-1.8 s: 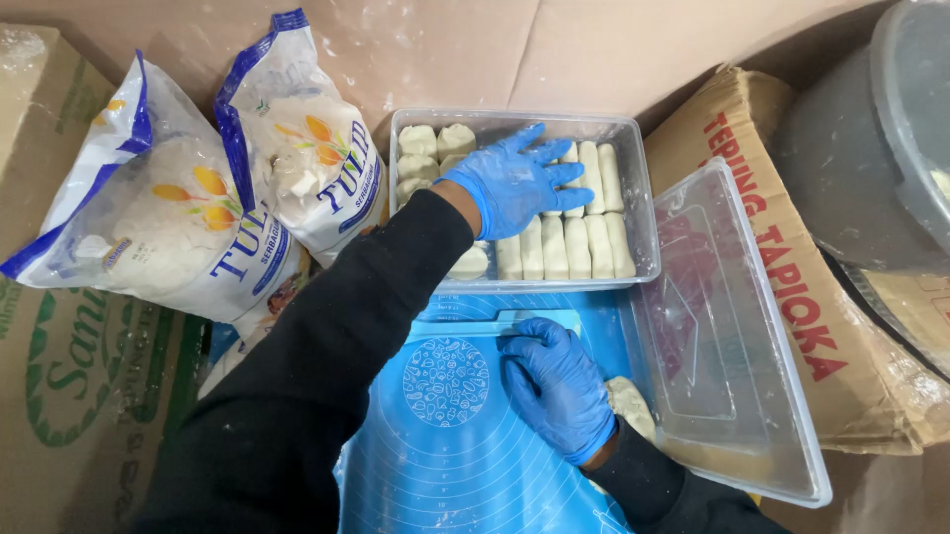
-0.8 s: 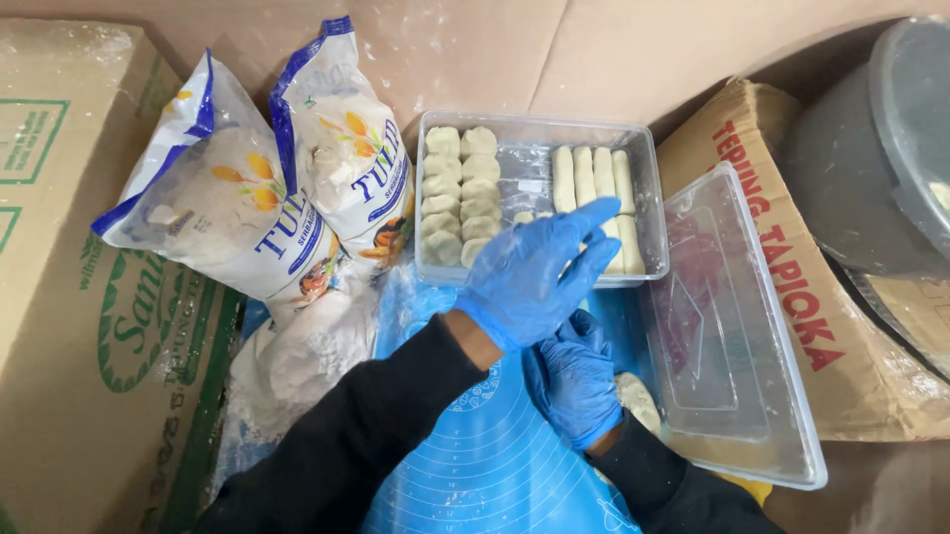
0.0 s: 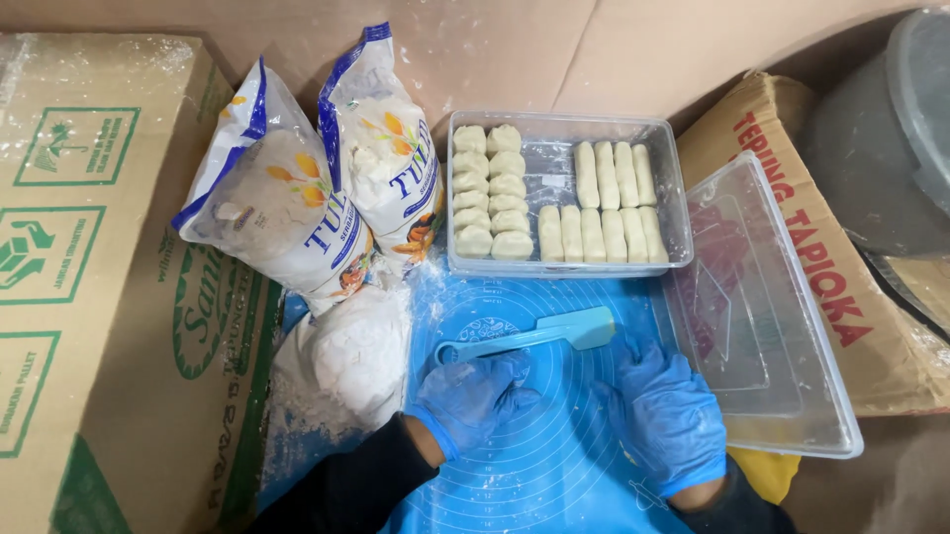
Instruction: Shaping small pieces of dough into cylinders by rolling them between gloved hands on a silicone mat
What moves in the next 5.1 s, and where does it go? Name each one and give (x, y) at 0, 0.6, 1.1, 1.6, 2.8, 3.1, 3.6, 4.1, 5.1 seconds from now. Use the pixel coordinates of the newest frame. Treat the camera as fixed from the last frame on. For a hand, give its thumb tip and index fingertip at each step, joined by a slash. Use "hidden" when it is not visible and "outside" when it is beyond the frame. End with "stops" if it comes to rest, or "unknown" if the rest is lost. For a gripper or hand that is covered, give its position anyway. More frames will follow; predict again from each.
large dough lump: (649, 409) (635, 435) (637, 434) (627, 443) hidden hidden hidden (657, 384) (513, 420)
left hand: (535, 397)/(520, 358) (539, 397)/(516, 354) (539, 400)/(529, 337) (537, 396)/(529, 337) (539, 396)/(534, 341) (540, 402)/(535, 342) (540, 400)/(536, 342) (544, 399)/(537, 354) (519, 413)/(528, 411)
right hand: (597, 388)/(629, 345) (611, 380)/(658, 368) (617, 440)/(617, 411) (600, 435)/(634, 432) (586, 366)/(557, 343) (551, 385)/(580, 363) (578, 361)/(597, 376) (652, 394)/(676, 345) (532, 383)/(524, 403)

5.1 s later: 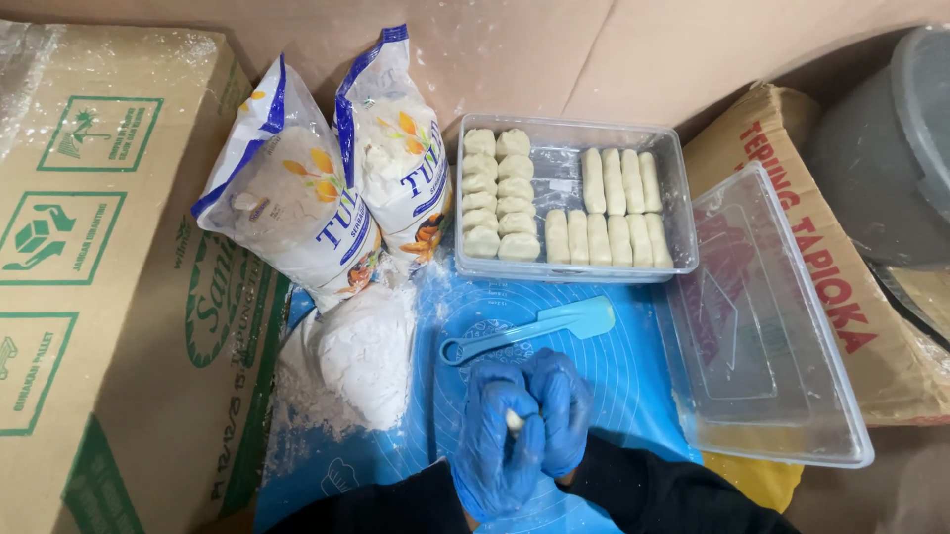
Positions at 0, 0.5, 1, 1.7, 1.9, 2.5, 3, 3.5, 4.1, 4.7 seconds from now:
large dough lump: (518, 420) (540, 401) (548, 363) (471, 372) (511, 373) (567, 360) (546, 319) (480, 389) (546, 342) (474, 393)
left hand: (524, 412)/(533, 411) (572, 422)/(509, 327) (539, 375)/(515, 314) (491, 332)/(475, 364) (530, 397)/(532, 340) (546, 402)/(549, 339) (526, 371)/(503, 291) (477, 323)/(461, 365) (514, 345)/(516, 308) (432, 313)/(437, 297)
right hand: (537, 383)/(528, 404) (438, 344)/(424, 331) (590, 340)/(551, 370) (544, 356)/(523, 340) (550, 333)/(512, 322) (593, 298)/(545, 307) (578, 322)/(521, 314) (577, 359)/(533, 342) (560, 313)/(540, 325) (474, 409)/(457, 366)

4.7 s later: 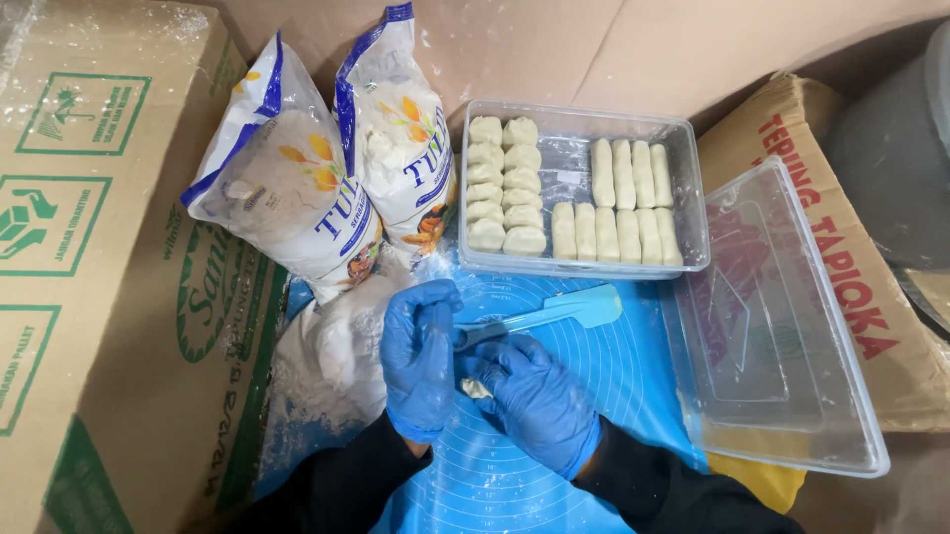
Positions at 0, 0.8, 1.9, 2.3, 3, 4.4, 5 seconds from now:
light blue spatula: (537, 317) (537, 317) (537, 317) (526, 318) (532, 353) (529, 313) (529, 313)
large dough lump: (478, 387) (484, 453) (574, 339) (554, 302) (590, 295) (551, 371) (551, 366)
left hand: (438, 306)/(443, 290) (456, 307)/(461, 296) (522, 475)/(543, 377) (508, 357)/(508, 314) (518, 351)/(495, 344) (539, 380)/(537, 362) (517, 353)/(517, 345)
right hand: (478, 404)/(462, 360) (475, 455)/(455, 448) (575, 340)/(561, 348) (561, 316)/(545, 284) (588, 306)/(575, 270) (532, 383)/(518, 336) (537, 381)/(520, 337)

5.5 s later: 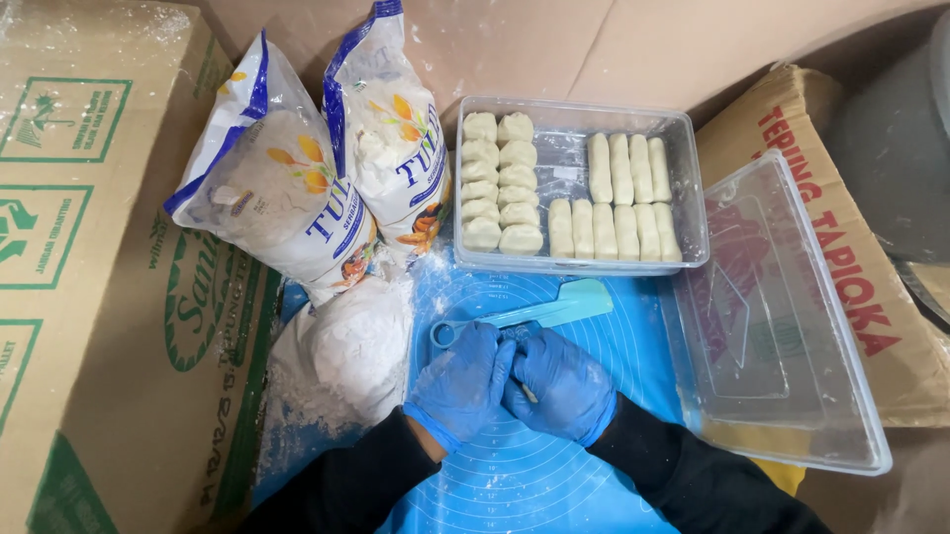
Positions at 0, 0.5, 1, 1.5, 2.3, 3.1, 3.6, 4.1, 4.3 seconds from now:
large dough lump: (531, 389) (559, 364) (614, 352) (625, 363) (630, 376) stops
small dough piece: hidden hidden hidden hidden hidden (663, 409) (527, 348) (521, 345) (508, 354)
left hand: (510, 347)/(496, 353) (510, 350)/(497, 352) (519, 364)/(504, 360) (520, 367)/(505, 366) (524, 370)/(506, 369) (524, 374)/(507, 371) (498, 337)/(494, 337) (501, 339)/(506, 336) (501, 338)/(492, 347)
right hand: (502, 379)/(511, 360) (528, 349)/(541, 364) (593, 354)/(616, 327) (616, 366)/(626, 353) (637, 358)/(613, 358) (641, 414)/(636, 382) (518, 364)/(512, 333) (518, 357)/(515, 323) (509, 358)/(501, 340)

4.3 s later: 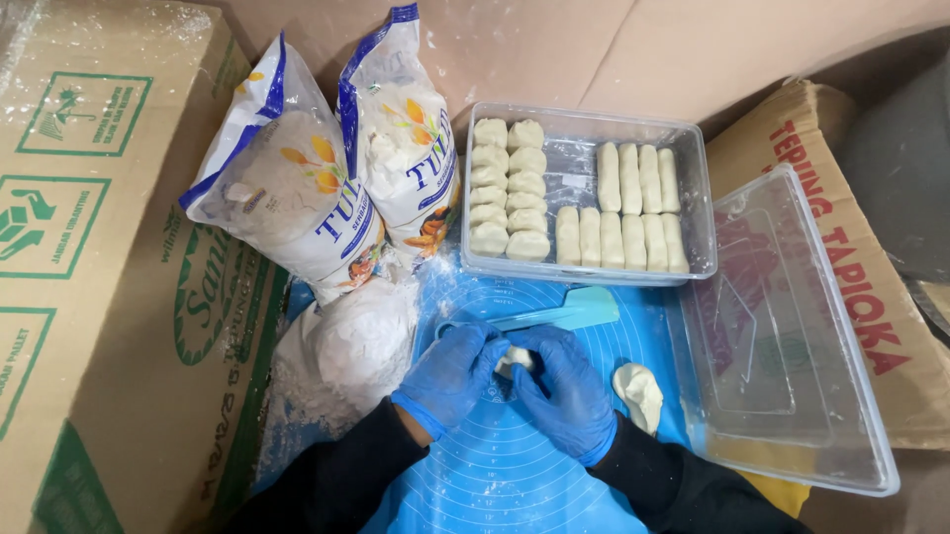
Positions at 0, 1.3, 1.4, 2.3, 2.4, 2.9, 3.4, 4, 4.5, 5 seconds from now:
small dough piece: (514, 360) (513, 374) (511, 377) (513, 372) (511, 373) (549, 377) (578, 397) (554, 370) (544, 360) (533, 350)
left hand: (507, 345)/(497, 353) (504, 365)/(507, 358) (499, 363)/(500, 359) (497, 360)/(501, 361) (495, 359)/(497, 360) (538, 393)/(542, 376) (526, 360)/(519, 366) (509, 345)/(501, 355) (518, 350)/(507, 358) (511, 347)/(511, 321)
right hand: (514, 364)/(507, 346) (519, 373)/(518, 360) (513, 371)/(511, 372) (511, 374)/(491, 344) (509, 374)/(491, 372) (568, 347)/(536, 333) (579, 334)/(577, 385) (567, 335)/(525, 328) (580, 332)/(598, 392) (549, 351)/(542, 324)

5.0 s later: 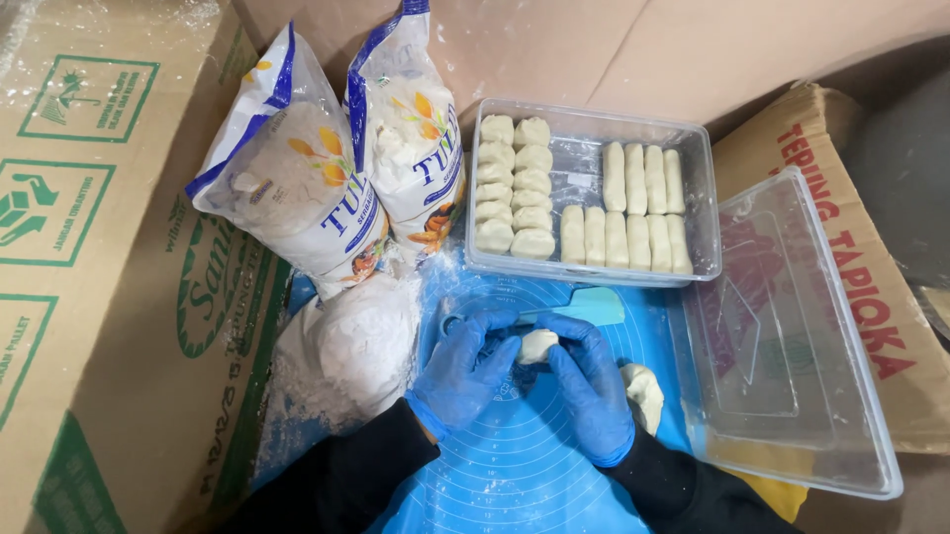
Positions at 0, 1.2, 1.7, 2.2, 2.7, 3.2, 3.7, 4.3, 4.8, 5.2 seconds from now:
small dough piece: (536, 347) (511, 335) (515, 332) (516, 334) (519, 337) (517, 340) (515, 331) (509, 329) stops
tiny dough scrap: hidden hidden hidden hidden hidden hidden (541, 342) (516, 383) (528, 369) (536, 360)
left hand: (514, 344)/(514, 318) (512, 337)/(517, 326) (525, 342)/(530, 322) (526, 343)/(533, 327) (523, 344)/(523, 319) (524, 347)/(527, 327) (514, 334)/(517, 315) (511, 333)/(514, 310) stops
right hand: (552, 349)/(546, 321) (576, 381)/(581, 334) (623, 405)/(638, 362) (625, 386)/(622, 365) (630, 399)/(625, 381) (658, 394)/(664, 393) (562, 357)/(559, 312) (533, 377)/(524, 360) (483, 443)/(470, 433) (527, 376)/(529, 341)

